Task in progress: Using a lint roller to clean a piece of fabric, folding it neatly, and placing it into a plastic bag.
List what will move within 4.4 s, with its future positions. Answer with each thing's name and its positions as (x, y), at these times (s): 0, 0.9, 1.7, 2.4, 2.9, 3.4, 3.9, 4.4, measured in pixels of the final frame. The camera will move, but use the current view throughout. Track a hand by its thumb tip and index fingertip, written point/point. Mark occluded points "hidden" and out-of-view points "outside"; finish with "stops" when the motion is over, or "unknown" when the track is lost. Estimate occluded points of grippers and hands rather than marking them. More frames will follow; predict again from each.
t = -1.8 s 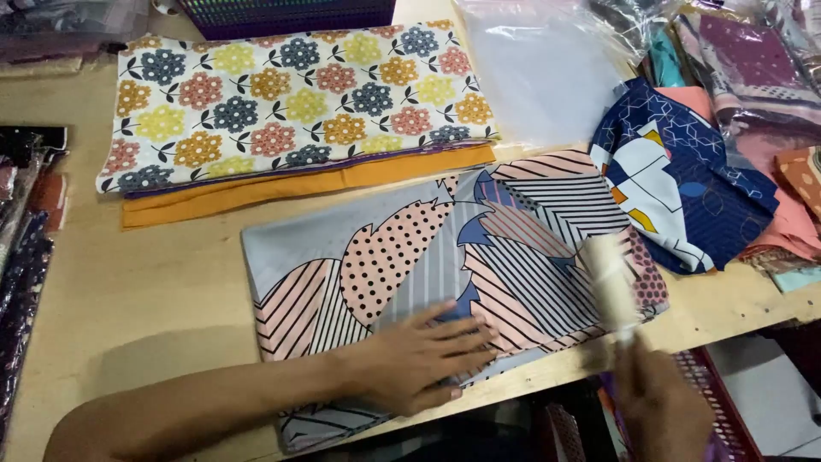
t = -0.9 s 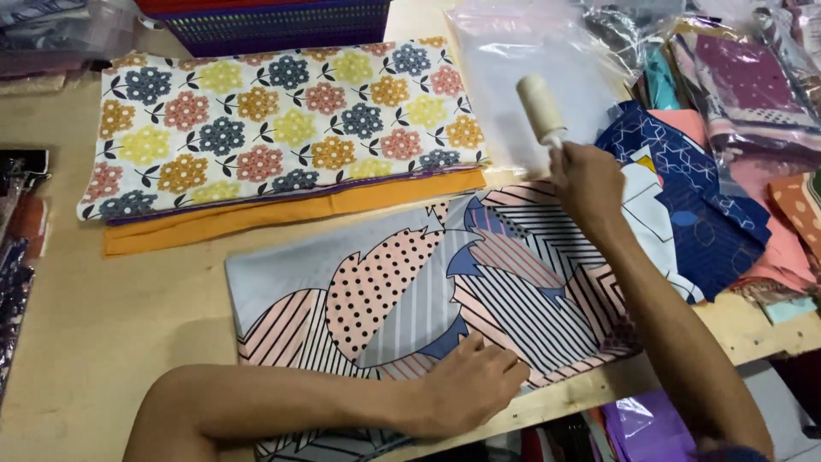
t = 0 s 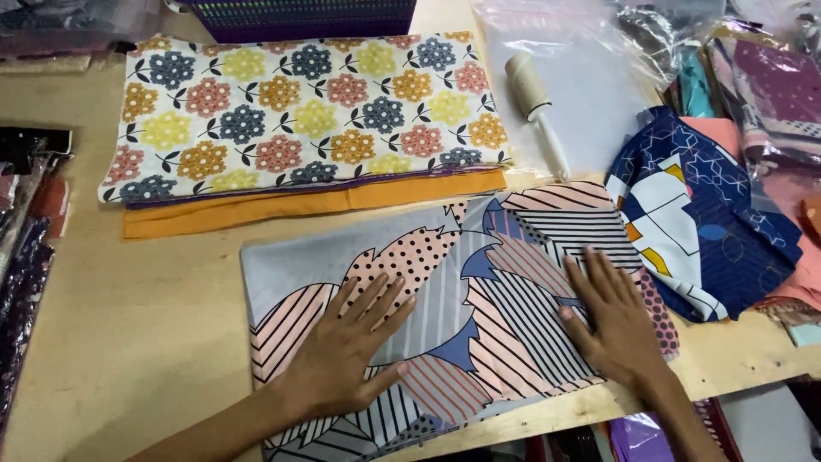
grey and pink leaf-patterned fabric: (458, 316) (458, 316) (458, 316) (459, 320) (460, 323) (456, 324) (399, 329) (380, 331)
left hand: (411, 368)/(415, 297) (289, 312)/(262, 261) (281, 366)/(287, 316) (281, 359)/(287, 360) (269, 355)/(279, 325) (266, 327)/(285, 315) (186, 325)/(192, 262) (181, 276)/(200, 218)
right hand: (563, 307)/(568, 253) (540, 343)/(553, 270) (282, 450)/(270, 429) outside/(275, 451) outside/(283, 456) outside/(261, 459) outside outside/(170, 451)

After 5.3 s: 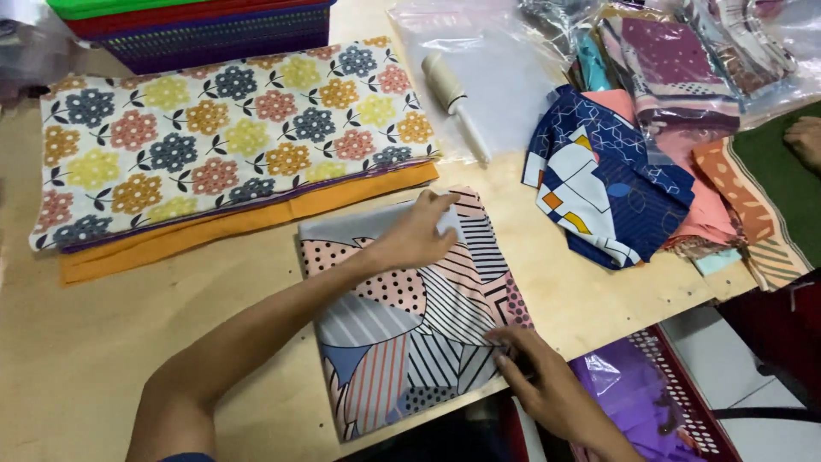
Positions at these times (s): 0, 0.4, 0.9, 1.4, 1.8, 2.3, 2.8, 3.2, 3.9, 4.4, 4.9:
grey and pink leaf-patterned fabric: (410, 314) (413, 313) (424, 316) (423, 308) stops
left hand: (456, 233)/(462, 197) (452, 237)/(468, 216) (483, 207)/(471, 202) (485, 193)/(482, 192) (478, 191)/(486, 172) (461, 266)/(455, 219) (446, 263)/(441, 223) (419, 253)/(406, 213) (416, 366)/(410, 299) (487, 214)/(493, 199) (477, 190)/(481, 191)
right hand: (497, 357)/(484, 339) (475, 323)/(488, 304) (508, 327)/(519, 337) (521, 317)/(525, 318) (520, 317)/(541, 292) (465, 315)/(470, 266) (444, 280)/(446, 243) (452, 239)/(458, 200) (457, 312)/(462, 262) (498, 295)/(515, 260) (518, 306)/(524, 270)

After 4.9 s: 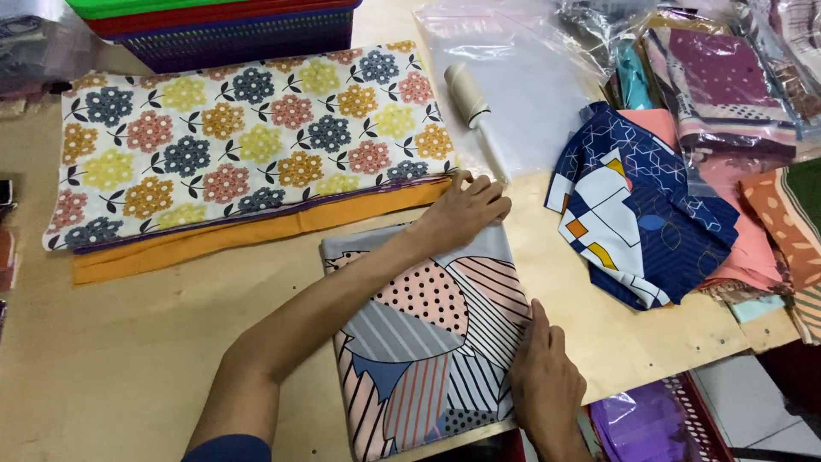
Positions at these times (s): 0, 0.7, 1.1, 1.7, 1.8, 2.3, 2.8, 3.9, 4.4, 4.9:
white lint roller: (476, 112) (476, 112) (476, 112) (473, 110) (479, 107) (444, 290) (418, 320) (415, 432) (464, 322) (484, 393)
left hand: (493, 212)/(497, 213) (433, 268)/(429, 218) (442, 350)/(444, 289) (516, 384)/(531, 329) (514, 402)/(544, 352) (404, 267)/(411, 216) (343, 269)/(362, 249) (329, 248)/(344, 231) (440, 258)/(466, 249) (447, 276)/(470, 242)
right hand: (526, 341)/(536, 303) (472, 345)/(481, 293) (487, 318)/(501, 283) (481, 133)/(490, 141) (487, 132)/(493, 147) (460, 331)/(459, 328) (445, 352)/(443, 326) (463, 437)/(434, 409) (500, 328)/(484, 315) (532, 387)/(499, 370)

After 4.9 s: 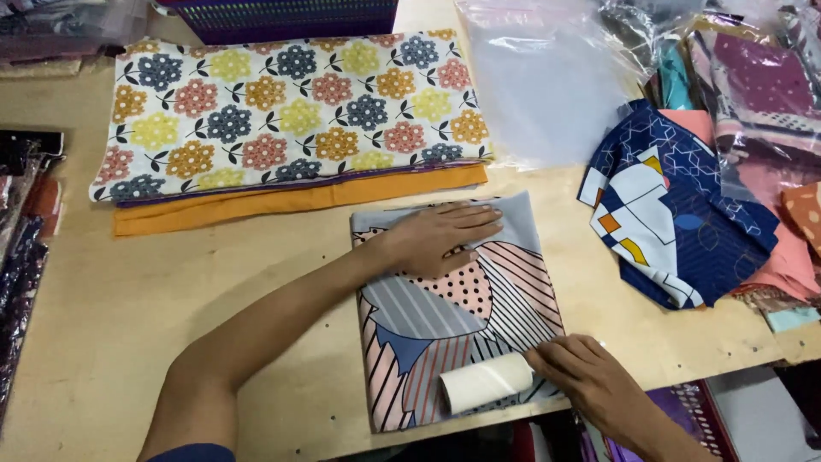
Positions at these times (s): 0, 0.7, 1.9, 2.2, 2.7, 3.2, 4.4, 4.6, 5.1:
white lint roller: (511, 375) (529, 339) (529, 246) (525, 198) (518, 269) (494, 225) (406, 290) (389, 242) (425, 197)
left hand: (480, 255)/(505, 225) (469, 264)/(491, 231) (530, 423)/(571, 391) (529, 430)/(572, 389) (523, 436)/(571, 385) (529, 425)/(573, 376) (516, 426)/(562, 387) (520, 417)/(566, 384) (520, 418)/(560, 374)
right hand: (559, 375)/(526, 355) (568, 356)/(540, 319) (556, 272)/(544, 237) (558, 227)/(551, 206) (551, 300)/(537, 267) (528, 222)/(528, 239) (454, 299)/(425, 275) (441, 248)/(405, 230) (460, 226)/(454, 195)

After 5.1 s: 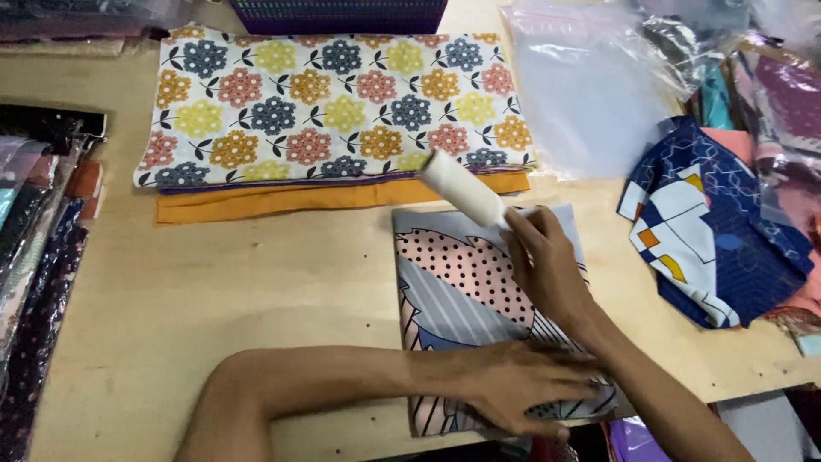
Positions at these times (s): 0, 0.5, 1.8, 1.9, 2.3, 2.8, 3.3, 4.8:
white lint roller: (482, 205) (482, 281) (576, 250) (565, 250) (518, 268) (507, 270) (584, 257) (586, 305)
left hand: (567, 433)/(603, 390) (448, 287)/(439, 243) (444, 280)/(425, 219) (442, 276)/(422, 216) (447, 290)/(430, 224) (457, 294)/(437, 224) (454, 301)/(441, 231) (459, 345)/(460, 267)
right hand: (507, 236)/(504, 204) (493, 323)/(501, 308) (573, 280)/(584, 288) (558, 285)/(568, 289) (524, 312)/(527, 296) (517, 324)/(520, 289) (579, 289)/(589, 293) (579, 343)/(593, 341)

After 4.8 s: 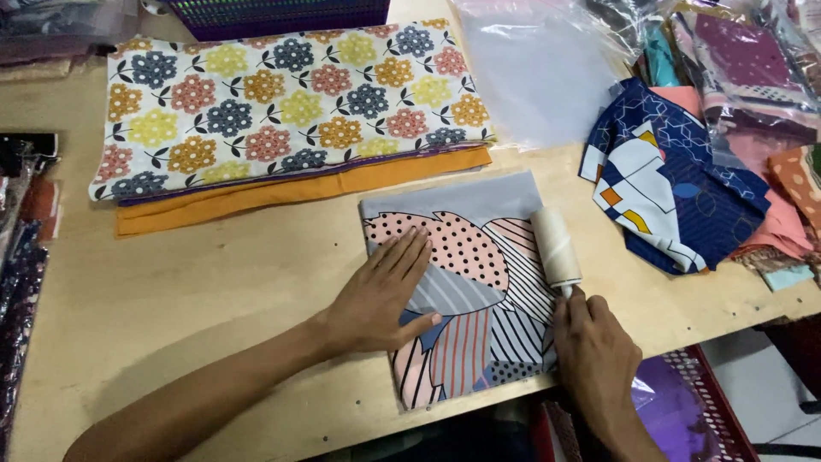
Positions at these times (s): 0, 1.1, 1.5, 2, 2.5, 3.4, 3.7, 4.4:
white lint roller: (561, 268) (482, 366) (557, 343) (490, 386) (597, 348) (592, 323) (483, 371) (503, 371)
left hand: (440, 319)/(433, 243) (433, 384)/(428, 271) (436, 388)/(434, 275) (433, 387)/(431, 275) (434, 387)/(431, 275) (437, 370)/(440, 279) (443, 381)/(439, 270) (446, 364)/(453, 278)
right hand: (558, 305)/(572, 302) (494, 419)/(492, 391) (565, 407)/(558, 371) (511, 432)/(498, 417) (588, 388)/(605, 392) (580, 365)/(603, 373) (494, 419)/(504, 411) (511, 424)/(521, 400)

